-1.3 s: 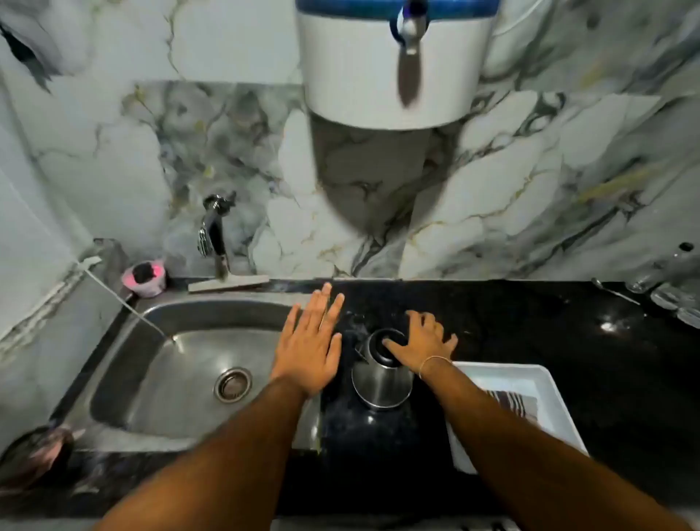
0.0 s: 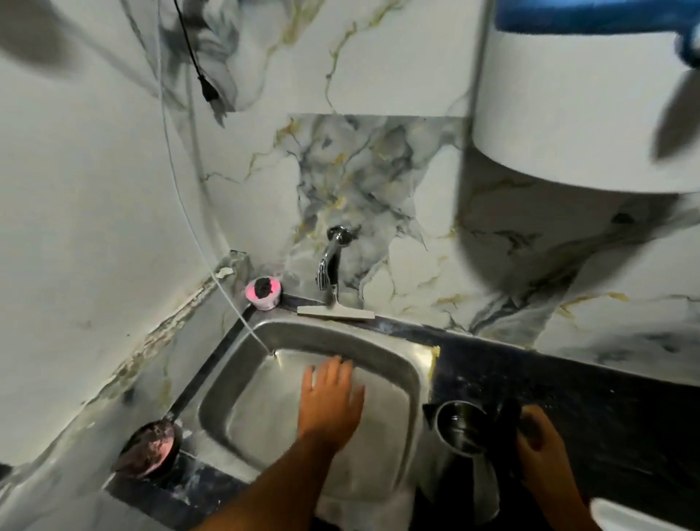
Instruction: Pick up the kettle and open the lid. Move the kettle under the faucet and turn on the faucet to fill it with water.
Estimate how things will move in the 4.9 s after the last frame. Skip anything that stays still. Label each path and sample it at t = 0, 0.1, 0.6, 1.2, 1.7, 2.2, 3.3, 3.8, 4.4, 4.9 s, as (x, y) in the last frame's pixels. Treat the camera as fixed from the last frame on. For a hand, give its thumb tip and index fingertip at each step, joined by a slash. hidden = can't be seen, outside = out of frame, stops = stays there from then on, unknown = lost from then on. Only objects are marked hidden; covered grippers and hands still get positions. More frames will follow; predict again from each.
steel kettle with black lid and handle: (468, 460) (431, 439) (325, 337) (315, 319) (313, 319) (312, 315) (315, 319) (311, 313) (313, 314) (406, 382)
left hand: (361, 386)/(350, 365) (333, 333)/(324, 337) (332, 276)/(319, 285) (330, 283)/(322, 284) (328, 281)/(326, 282) (328, 284)/(329, 281) (325, 280)/(332, 277) (325, 277)/(329, 279) (334, 279)/(321, 277) (347, 352)/(344, 327)
right hand: (505, 434)/(508, 433) (469, 414)/(472, 413) (355, 323)/(359, 324) (340, 299)/(353, 310) (341, 302)/(351, 309) (340, 300)/(346, 304) (339, 302)/(355, 315) (341, 297)/(350, 303) (343, 298)/(355, 307) (450, 370)/(463, 396)

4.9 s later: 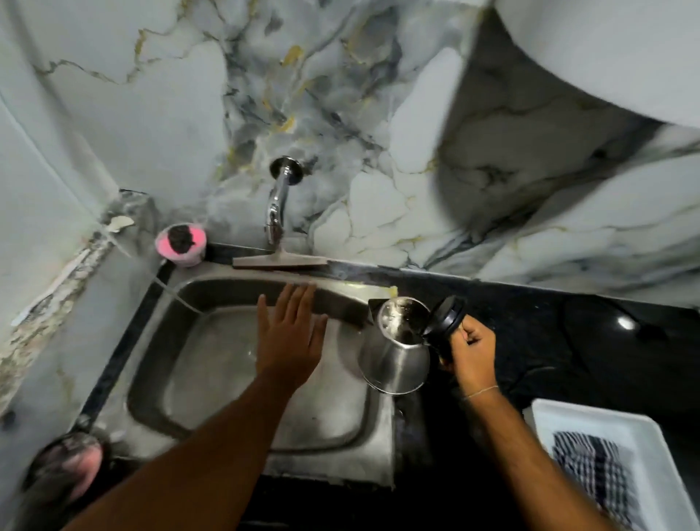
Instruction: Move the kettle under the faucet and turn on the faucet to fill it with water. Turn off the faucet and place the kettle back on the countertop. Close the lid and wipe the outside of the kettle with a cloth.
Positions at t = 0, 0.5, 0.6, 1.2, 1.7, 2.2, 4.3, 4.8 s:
steel kettle with black lid and handle: (399, 345) (508, 424) (509, 425) (536, 430) (536, 436) (519, 430) (508, 431) (516, 433)
black and white striped cloth: (596, 473) (596, 473) (596, 473) (596, 473) (596, 473) (596, 473) hidden (526, 451)
left hand: (322, 318)/(311, 287) (397, 420)/(389, 384) (397, 431)/(388, 395) (414, 444)/(400, 406) (435, 432)/(421, 397) (453, 388)/(436, 358) (568, 396)/(549, 398) (568, 393)/(536, 399)
right hand: (442, 326)/(451, 347) (553, 403)/(566, 428) (554, 405)/(562, 427) (566, 397)/(570, 403) (555, 403)/(565, 408) (524, 411)/(537, 396) unknown

